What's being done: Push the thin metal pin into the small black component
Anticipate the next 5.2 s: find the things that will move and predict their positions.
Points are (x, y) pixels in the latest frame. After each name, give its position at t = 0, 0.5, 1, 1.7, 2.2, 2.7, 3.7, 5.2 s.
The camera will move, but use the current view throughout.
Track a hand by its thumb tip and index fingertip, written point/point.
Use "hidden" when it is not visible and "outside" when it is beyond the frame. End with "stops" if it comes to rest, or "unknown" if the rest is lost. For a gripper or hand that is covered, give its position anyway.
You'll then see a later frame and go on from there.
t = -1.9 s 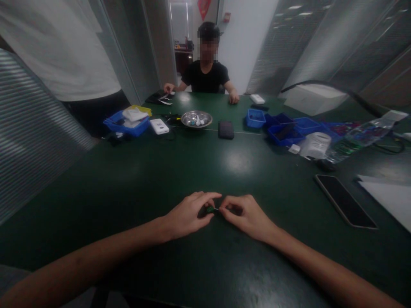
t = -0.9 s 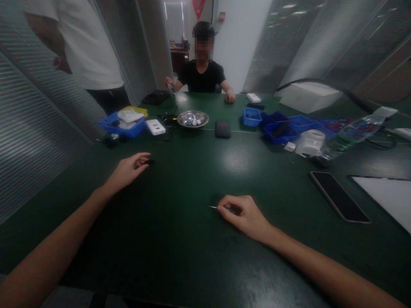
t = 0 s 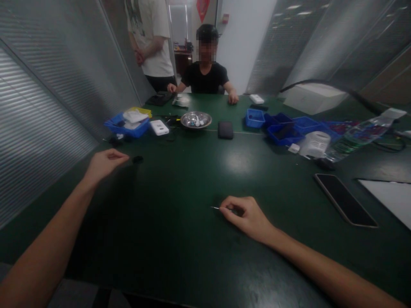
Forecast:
thin metal pin: (216, 208) (216, 209) (215, 208) (216, 207) (216, 208) (216, 207) (217, 204) (223, 193)
small black component: (137, 159) (137, 159) (137, 159) (138, 159) (138, 160) (162, 168) (206, 201) (126, 160)
left hand: (128, 159)/(125, 157) (136, 158)/(135, 154) (138, 160)/(136, 156) (137, 157)/(136, 156) (139, 158)/(137, 157) (163, 168)/(163, 166) (209, 206)/(211, 202) (131, 164)/(129, 158)
right hand: (222, 209)/(221, 214) (221, 210)/(221, 215) (221, 210)/(221, 215) (221, 209)/(221, 215) (221, 209)/(221, 214) (222, 209)/(221, 214) (221, 204)/(222, 211) (227, 195)/(228, 201)

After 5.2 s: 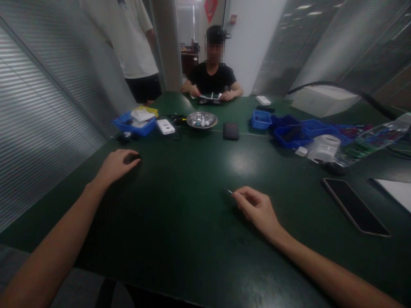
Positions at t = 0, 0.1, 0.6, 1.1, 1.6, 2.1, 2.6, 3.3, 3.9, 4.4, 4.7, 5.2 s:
thin metal pin: (231, 192) (231, 193) (230, 193) (229, 192) (229, 192) (229, 192) (229, 193) (226, 201) (220, 203) (225, 200) stops
small black component: (135, 157) (137, 159) (137, 159) (137, 159) (137, 159) (137, 159) (148, 160) (212, 197) (212, 200) (165, 165) (139, 156) (139, 157)
left hand: (140, 161)/(138, 156) (133, 157)/(131, 152) (127, 156)/(124, 154) (136, 157)/(135, 154) (137, 159)/(135, 156) unknown
right hand: (235, 195)/(235, 201) (236, 195)/(235, 202) (235, 195)/(235, 201) (234, 195)/(233, 200) (234, 195)/(233, 201) (234, 195)/(233, 201) (234, 195)/(233, 201) (230, 202)/(230, 208) (225, 204)/(225, 210) (230, 201)/(229, 207) stops

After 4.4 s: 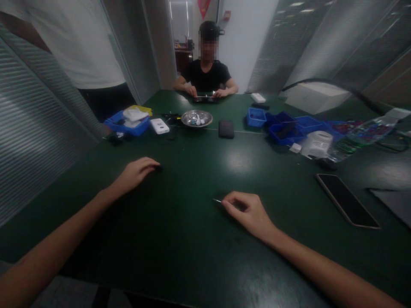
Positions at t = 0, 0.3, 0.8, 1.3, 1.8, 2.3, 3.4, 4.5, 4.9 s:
small black component: (157, 167) (130, 158) (130, 159) (130, 159) (130, 159) (130, 159) (130, 159) (176, 176) (208, 198)
left hand: (153, 170)/(160, 167) (128, 160)/(129, 154) (122, 158)/(119, 157) (126, 157)/(123, 154) (128, 157)/(128, 153) (132, 159)/(132, 155) (130, 157)/(130, 154) (173, 178)/(175, 174) (209, 204)/(210, 198)

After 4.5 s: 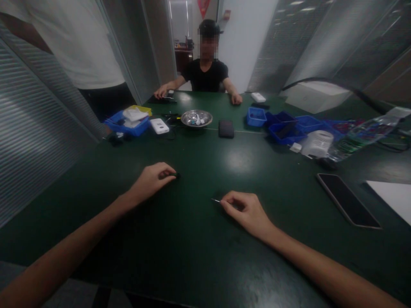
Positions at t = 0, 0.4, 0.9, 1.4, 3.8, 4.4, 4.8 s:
small black component: (175, 175) (207, 198) (205, 200) (206, 201) (129, 155) stops
left hand: (173, 178)/(174, 174) (208, 204)/(210, 198) (210, 207)/(212, 202) (208, 209)/(213, 203) (129, 157)/(125, 152) stops
right hand: (223, 202)/(222, 208) (224, 203)/(224, 208) (219, 205)/(219, 210) (219, 206)/(219, 211) (234, 243)/(227, 230) (227, 197)/(227, 199) (228, 199)/(227, 201)

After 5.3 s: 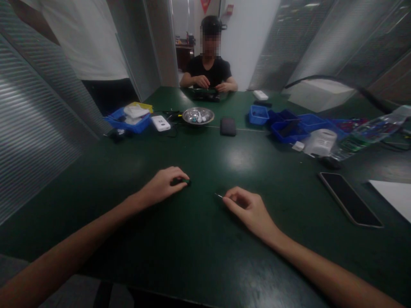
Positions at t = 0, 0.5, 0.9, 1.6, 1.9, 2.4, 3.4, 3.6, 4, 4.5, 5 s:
thin metal pin: (220, 196) (218, 203) (216, 202) (217, 204) (216, 204) (212, 203) (219, 203) stops
small black component: (185, 181) (206, 199) (207, 199) (206, 201) (206, 201) (208, 201) (131, 154) stops
left hand: (184, 185)/(188, 181) (210, 205)/(215, 202) (212, 206)/(216, 202) (207, 207)/(216, 193) (207, 207)/(216, 195) (210, 209)/(220, 196) (125, 158)/(124, 151) (123, 158)/(120, 157) (124, 154)/(121, 150) (132, 155)/(129, 151) (133, 155)/(130, 152)
right hand: (225, 199)/(225, 202) (224, 204)/(224, 210) (222, 204)/(222, 209) (223, 205)/(223, 210) (222, 206)/(222, 211) (219, 207)/(218, 210) (225, 205)/(225, 209) stops

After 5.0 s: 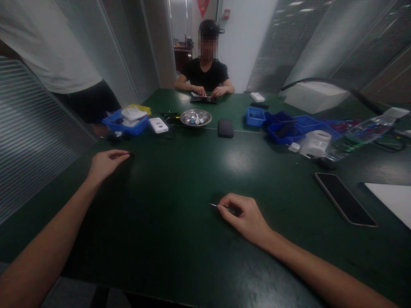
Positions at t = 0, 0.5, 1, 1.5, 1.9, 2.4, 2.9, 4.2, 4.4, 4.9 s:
thin metal pin: (215, 205) (215, 203) (216, 206) (212, 203) (217, 197) (223, 194) (221, 194) stops
small black component: (129, 155) (180, 181) (203, 201) (205, 202) (205, 202) (199, 189) (112, 157) stops
left hand: (129, 157)/(126, 154) (179, 184)/(181, 180) (206, 208)/(210, 202) (209, 210)/(212, 205) (207, 210)/(214, 193) (195, 198)/(201, 193) (115, 160)/(112, 155) (104, 157)/(100, 153) (105, 157)/(102, 153) (113, 159)/(110, 156)
right hand: (220, 207)/(221, 211) (220, 205)/(221, 210) (221, 207)/(222, 212) (217, 204)/(218, 210) (223, 199)/(224, 206) (228, 197)/(228, 202) (226, 197)/(226, 203) stops

